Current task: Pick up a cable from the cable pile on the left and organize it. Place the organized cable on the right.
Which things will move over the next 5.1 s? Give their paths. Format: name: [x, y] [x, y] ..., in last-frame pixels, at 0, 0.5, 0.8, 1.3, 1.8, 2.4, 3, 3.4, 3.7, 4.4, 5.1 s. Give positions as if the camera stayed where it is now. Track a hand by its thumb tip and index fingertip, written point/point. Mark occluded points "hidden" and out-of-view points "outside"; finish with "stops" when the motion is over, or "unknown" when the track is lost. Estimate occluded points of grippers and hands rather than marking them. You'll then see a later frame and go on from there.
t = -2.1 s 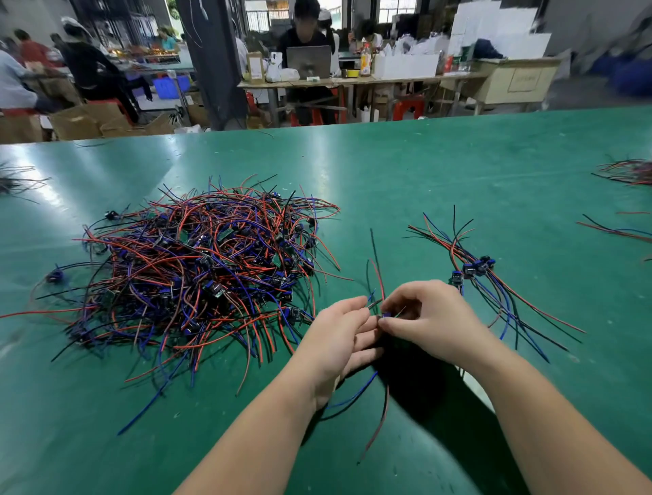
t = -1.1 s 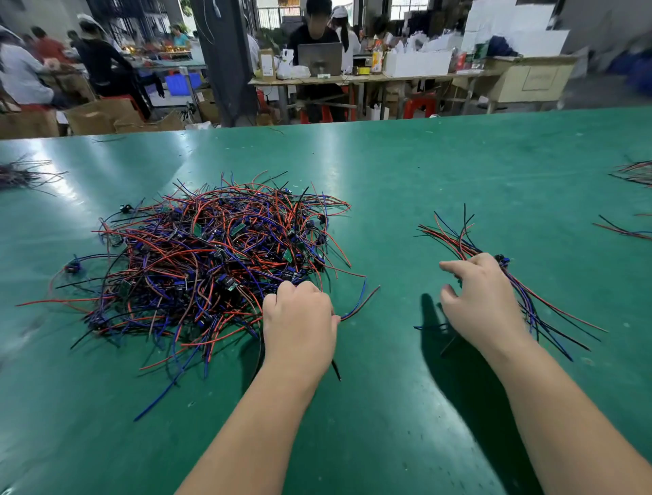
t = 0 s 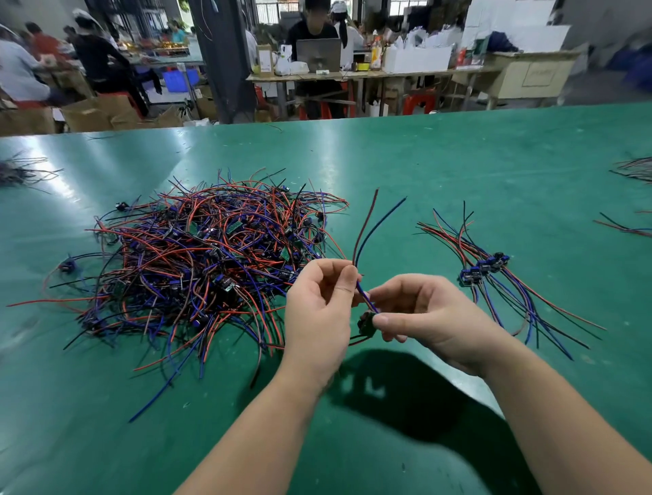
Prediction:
red, blue and black wired module: [367, 322] [406, 289] [405, 298] [394, 308] [409, 346] [391, 291] [418, 286] [405, 331] [387, 314] [409, 278] [456, 278]
left hand: [349, 264]/[355, 270] [402, 287]/[400, 293] [407, 291]/[417, 304] [405, 312]/[403, 315] [421, 347]/[435, 342] [395, 288]/[375, 281] [407, 319]/[410, 305] [419, 347]/[404, 330] [403, 324]/[382, 313] [372, 271]/[387, 287] [324, 294]/[321, 272]
right hand: [369, 331]/[364, 306] [410, 284]/[403, 276] [418, 291]/[398, 279] [388, 304]/[392, 308] [449, 241]/[461, 254] [413, 270]/[411, 267] [416, 265]/[410, 258] [434, 258]/[440, 254] [478, 240]/[491, 236] [399, 288]/[404, 272] [453, 280]/[450, 268]

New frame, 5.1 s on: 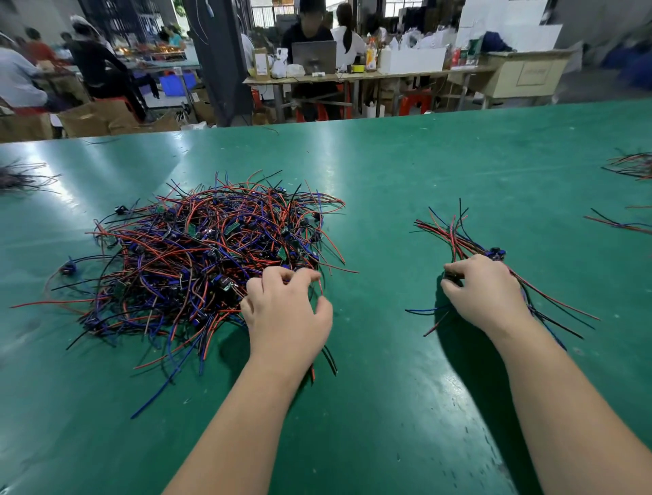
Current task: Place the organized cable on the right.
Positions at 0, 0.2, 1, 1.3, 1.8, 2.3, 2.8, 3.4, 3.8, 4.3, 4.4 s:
red, blue and black wired module: hidden [293, 288] [372, 237] [345, 251] [380, 299] [406, 334] [406, 336] [355, 268] [398, 298] [411, 335] [403, 337]
left hand: [320, 293]/[317, 271] [318, 302]/[312, 288] [391, 325]/[401, 320] [351, 261]/[361, 278] [399, 314]/[383, 311] [421, 339]/[409, 347] [423, 337]/[424, 320] [383, 281]/[349, 269] [394, 288]/[399, 298] [414, 321]/[418, 338] [407, 321]/[409, 337]
right hand: [447, 277]/[445, 266] [437, 281]/[451, 267] [390, 271]/[371, 275] [372, 299]/[356, 299] [382, 274]/[364, 291] [427, 253]/[427, 252] [455, 230]/[466, 235] [393, 280]/[375, 270] [405, 272]/[406, 272] [462, 235]/[469, 240] [484, 228]/[485, 229]

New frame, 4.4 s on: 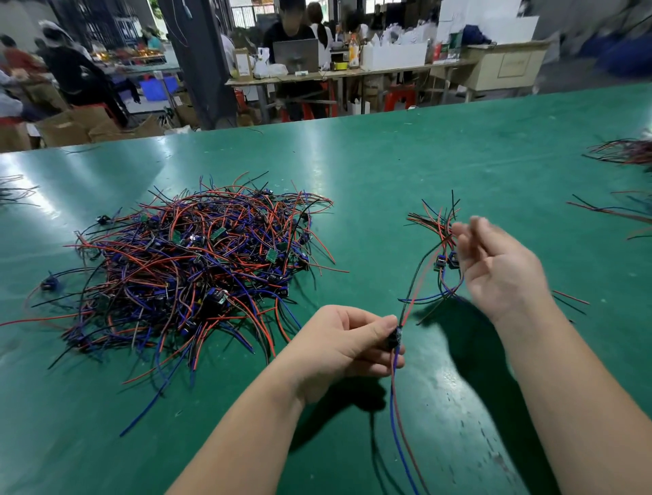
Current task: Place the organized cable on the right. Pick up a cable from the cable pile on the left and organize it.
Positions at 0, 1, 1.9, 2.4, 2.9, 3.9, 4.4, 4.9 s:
red, blue and black wired module: [394, 336] [432, 276] [426, 273] stops
red, blue and black wired module: hidden hidden [277, 282] [342, 260] [382, 309] [331, 260] [387, 293] [412, 367]
left hand: [398, 319]/[401, 334] [332, 275]/[346, 281] [278, 298]/[289, 284] [357, 271]/[345, 259] [392, 323]/[365, 299] [344, 270]/[327, 262] [378, 288]/[368, 284] [418, 370]/[416, 358]
right hand: [471, 220]/[472, 222] [428, 278]/[435, 273] [419, 271]/[412, 259] [378, 280]/[368, 271] [373, 303]/[372, 301] [368, 322]/[352, 307] [385, 271]/[380, 279] [435, 235]/[444, 243]

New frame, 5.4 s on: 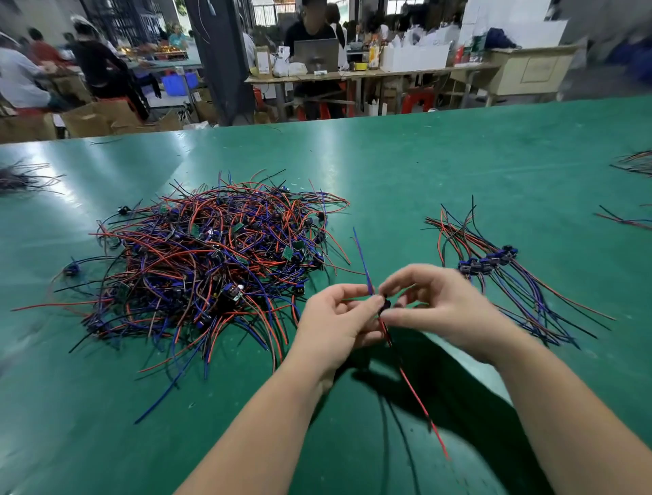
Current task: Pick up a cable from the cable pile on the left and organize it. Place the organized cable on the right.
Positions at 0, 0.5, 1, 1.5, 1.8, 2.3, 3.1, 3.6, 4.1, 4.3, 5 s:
red, blue and black wired module: [382, 304] [469, 267] [458, 274] hidden hidden hidden hidden hidden hidden hidden hidden
red, blue and black wired module: hidden hidden hidden [306, 255] [366, 282] [398, 258] [399, 297] [407, 304] [422, 347] [422, 365] [353, 252]
left hand: [385, 299]/[377, 292] [363, 282]/[377, 282] [312, 297]/[289, 264] [319, 260]/[321, 244] [451, 357]/[458, 348] [379, 262]/[393, 287] [403, 302]/[390, 290] [409, 312]/[373, 290] [427, 357]/[432, 350] [427, 369]/[441, 364] [364, 266]/[353, 250]
right hand: [380, 318]/[382, 296] [460, 263]/[468, 258] [454, 262]/[454, 265] [444, 249]/[432, 250] [394, 282]/[376, 280] [434, 284]/[414, 257] [399, 286]/[386, 288] [406, 299]/[414, 292] [450, 247]/[467, 254] [468, 233]/[484, 246] [395, 287]/[385, 268]

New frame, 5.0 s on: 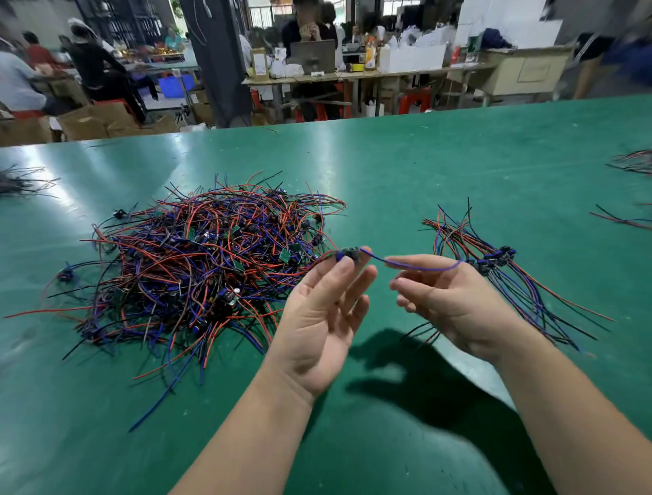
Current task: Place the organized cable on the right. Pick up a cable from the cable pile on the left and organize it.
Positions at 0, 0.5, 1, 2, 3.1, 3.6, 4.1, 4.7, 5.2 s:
red, blue and black wired module: [348, 256] [423, 259] [422, 241] [362, 198] stops
red, blue and black wired module: hidden hidden hidden [282, 292] [390, 286] [392, 308] [411, 339] [408, 351] [360, 268]
left hand: [360, 271]/[349, 254] [364, 278]/[332, 227] [363, 288]/[366, 266] [296, 308]/[293, 285] [364, 275]/[372, 287] [397, 313]/[397, 327] [408, 347]/[405, 346] [405, 356]/[424, 361] [368, 274]/[364, 273]
right hand: [392, 291]/[382, 271] [436, 243]/[429, 248] [444, 229]/[432, 229] [395, 300]/[383, 291] [392, 282]/[378, 279] [396, 269]/[394, 272] [458, 223]/[452, 251] [501, 225]/[462, 250] [379, 299]/[367, 267]

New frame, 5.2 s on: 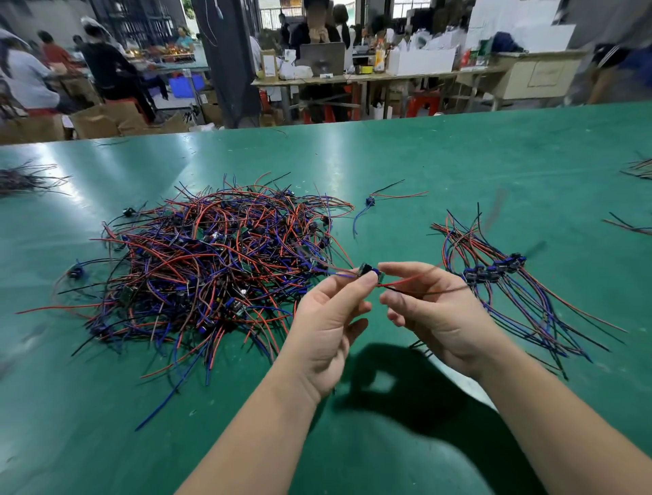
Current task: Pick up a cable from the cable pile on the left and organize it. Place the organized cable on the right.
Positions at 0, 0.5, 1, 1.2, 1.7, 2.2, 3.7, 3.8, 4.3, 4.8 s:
red, blue and black wired module: [369, 274] [410, 285] [410, 311] [398, 317] [424, 378] [387, 309] [439, 286] stops
red, blue and black wired module: hidden hidden hidden hidden hidden hidden [300, 303] [302, 303] [299, 296] [304, 286]
left hand: [377, 280]/[373, 278] [394, 300]/[407, 282] [402, 313]/[411, 315] [415, 325]/[396, 329] [432, 377]/[424, 376] [382, 296]/[398, 312] [295, 306]/[296, 290] [296, 306]/[294, 295] [278, 321]/[284, 302] [308, 323]/[319, 293]
right hand: [388, 305]/[375, 272] [416, 268]/[409, 267] [398, 291]/[402, 294] [381, 298]/[389, 303] [474, 238]/[465, 237] [377, 319]/[378, 298] [425, 286]/[414, 274] [422, 285]/[412, 276] [422, 281]/[412, 276] [412, 284]/[399, 277]

